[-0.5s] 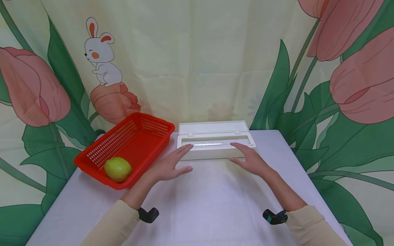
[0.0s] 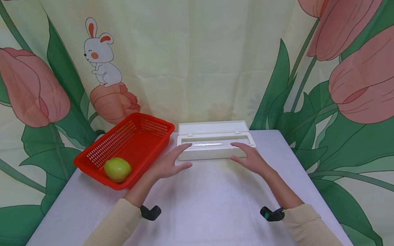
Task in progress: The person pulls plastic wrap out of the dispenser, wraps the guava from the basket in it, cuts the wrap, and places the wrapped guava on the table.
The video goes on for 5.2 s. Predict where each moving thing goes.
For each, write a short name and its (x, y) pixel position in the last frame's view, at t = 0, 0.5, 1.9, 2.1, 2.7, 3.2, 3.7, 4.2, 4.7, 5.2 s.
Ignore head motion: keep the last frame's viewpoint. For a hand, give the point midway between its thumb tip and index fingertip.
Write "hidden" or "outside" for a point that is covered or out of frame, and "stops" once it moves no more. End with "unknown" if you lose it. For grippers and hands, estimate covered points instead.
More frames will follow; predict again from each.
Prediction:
left hand: (194, 155) (195, 153) (199, 148) (199, 147) (200, 145) (198, 144) (195, 144) stops
right hand: (233, 151) (232, 149) (231, 144) (231, 144) (227, 144) (230, 141) (235, 140) stops

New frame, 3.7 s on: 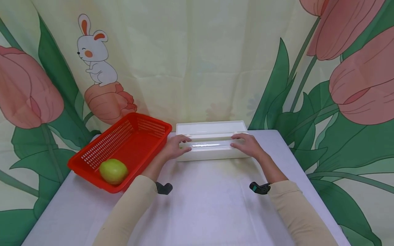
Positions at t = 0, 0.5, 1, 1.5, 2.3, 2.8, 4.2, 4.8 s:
right hand: (234, 141) (236, 141) (236, 142) (236, 141) (231, 143) (228, 141) (225, 142) (221, 143)

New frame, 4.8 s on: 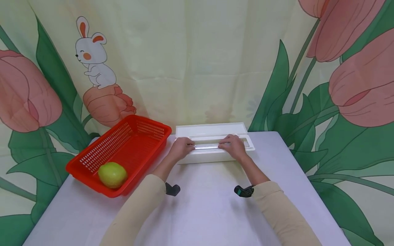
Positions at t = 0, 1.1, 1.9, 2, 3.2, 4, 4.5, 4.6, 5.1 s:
left hand: (197, 147) (195, 144) (193, 144) (191, 145) (188, 142) stops
right hand: (221, 145) (215, 144) (215, 144) (216, 143) (223, 147) (241, 146) (250, 139) (251, 139) (242, 148)

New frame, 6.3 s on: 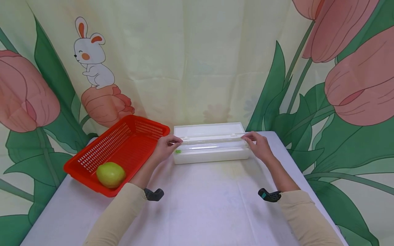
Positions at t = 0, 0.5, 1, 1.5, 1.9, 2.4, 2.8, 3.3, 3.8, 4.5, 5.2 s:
right hand: (247, 138) (248, 135) (248, 140) (247, 140) (248, 136) (251, 136) (251, 136) (253, 135) stops

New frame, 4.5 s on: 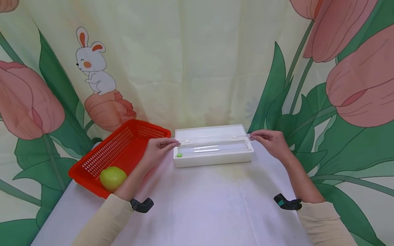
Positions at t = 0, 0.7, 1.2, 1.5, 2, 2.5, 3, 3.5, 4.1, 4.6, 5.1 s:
clear plastic wrap: (214, 143) (215, 143) (214, 145) (215, 146) (215, 147) (215, 147) (215, 147) (215, 148) (216, 149) stops
left hand: (179, 143) (178, 144) (178, 145) (177, 147) (176, 148) (176, 147) (176, 148) (174, 149) (173, 150) (171, 152) (169, 155)
right hand: (255, 136) (255, 138) (257, 140) (259, 140) (259, 141) (261, 142) (264, 144) (265, 145) (269, 148) (272, 150) (275, 152)

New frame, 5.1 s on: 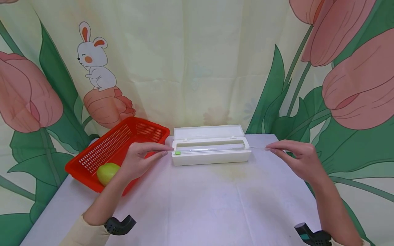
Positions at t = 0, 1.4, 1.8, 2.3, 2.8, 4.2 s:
clear plastic wrap: (217, 149) (219, 156) (219, 158) (219, 159) (217, 160) (214, 176)
left hand: (170, 151) (163, 162) (161, 164) (162, 163) (167, 161) (176, 176)
right hand: (274, 151) (288, 164) (290, 167) (284, 163) (273, 163) (259, 183)

